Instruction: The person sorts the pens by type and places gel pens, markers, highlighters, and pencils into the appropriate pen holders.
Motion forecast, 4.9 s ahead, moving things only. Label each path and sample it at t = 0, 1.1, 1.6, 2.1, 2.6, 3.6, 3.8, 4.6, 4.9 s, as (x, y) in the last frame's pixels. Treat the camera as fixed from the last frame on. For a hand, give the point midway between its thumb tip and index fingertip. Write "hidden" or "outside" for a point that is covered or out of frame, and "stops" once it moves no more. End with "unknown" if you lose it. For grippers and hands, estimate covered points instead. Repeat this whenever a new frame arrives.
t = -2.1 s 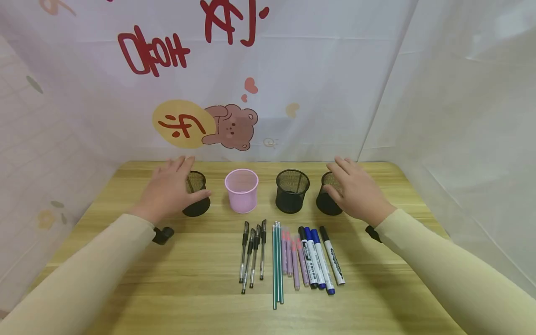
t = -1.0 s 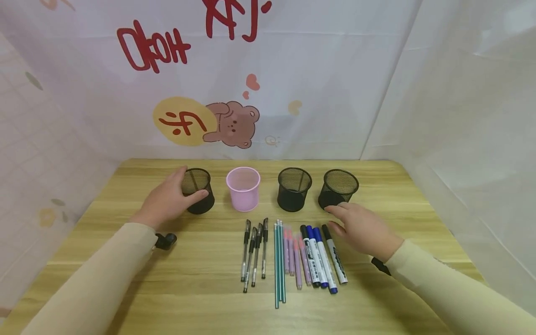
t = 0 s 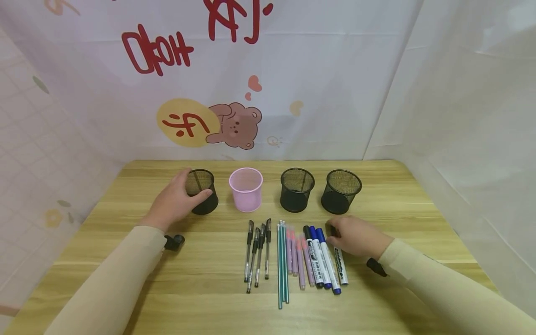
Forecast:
black-capped white marker: (339, 256) (341, 244) (333, 231) (318, 214) (295, 198) (256, 172) (247, 169) (222, 173) (220, 176)
right hand: (329, 237) (330, 218) (328, 206) (320, 191) (303, 178) (271, 157) (261, 157) (235, 162) (232, 165)

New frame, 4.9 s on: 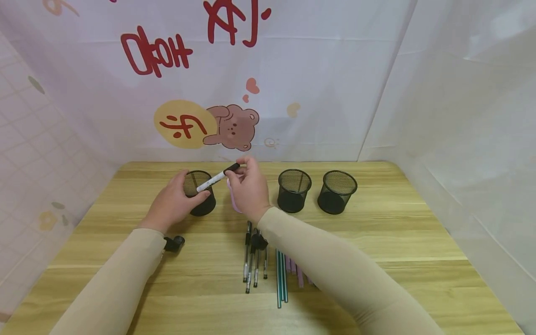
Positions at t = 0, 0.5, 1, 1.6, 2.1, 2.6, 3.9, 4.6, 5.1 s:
black-capped white marker: (219, 177) (215, 179) (212, 182) (205, 186) stops
right hand: (231, 166) (229, 171) (225, 176) (224, 179) (226, 179) (245, 182) (316, 220) (318, 237) (318, 239)

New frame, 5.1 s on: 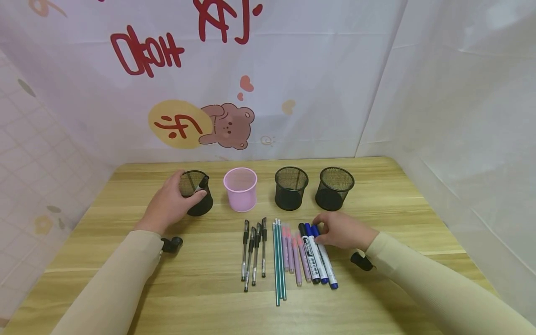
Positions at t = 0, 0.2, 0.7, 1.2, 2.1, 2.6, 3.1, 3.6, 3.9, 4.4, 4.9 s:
blue-capped white marker: (325, 257) (326, 257) (329, 256) (330, 256) (331, 248) (329, 240) (322, 230) (309, 221) (299, 216) (281, 200) (262, 186)
right hand: (316, 237) (316, 236) (319, 235) (319, 234) (320, 226) (320, 218) (314, 209) (305, 200) (298, 195) (289, 181) (276, 171)

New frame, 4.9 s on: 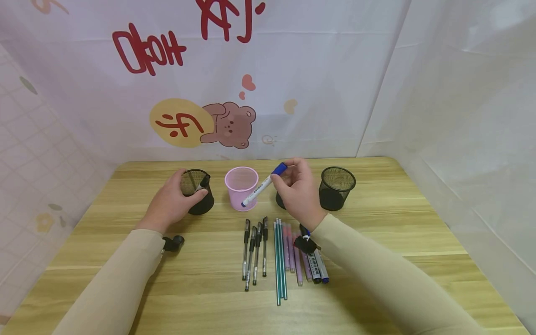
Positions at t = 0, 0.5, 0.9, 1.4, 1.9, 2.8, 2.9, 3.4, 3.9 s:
blue-capped white marker: (264, 185) (250, 176) (239, 172) (231, 172) (226, 172) (220, 175) (218, 176) (213, 180) (201, 186)
right hand: (278, 171) (267, 164) (255, 162) (247, 162) (241, 164) (233, 168) (232, 169) (229, 174) (225, 178)

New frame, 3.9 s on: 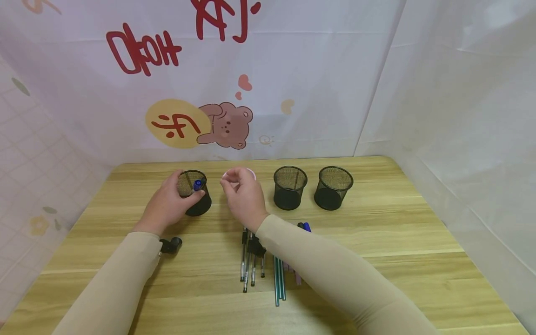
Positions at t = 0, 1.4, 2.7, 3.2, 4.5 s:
blue-capped white marker: (307, 228) (307, 228) (316, 254) (318, 254) (326, 250)
right hand: (222, 178) (286, 189) (308, 231) stops

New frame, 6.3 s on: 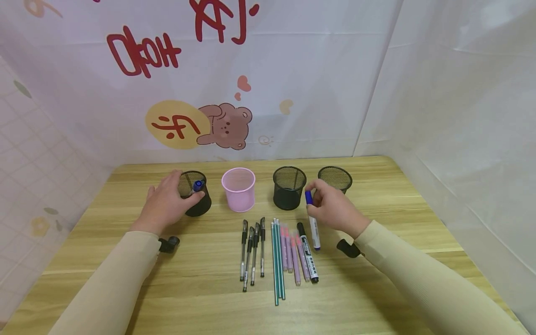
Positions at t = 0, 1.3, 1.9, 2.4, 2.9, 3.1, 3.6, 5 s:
blue-capped white marker: (313, 221) (287, 199) (272, 191) (254, 183) (229, 177) (222, 175) (219, 173) (210, 180)
right hand: (309, 201) (293, 182) (281, 175) (267, 168) (242, 165) (235, 163) (231, 161) (223, 170)

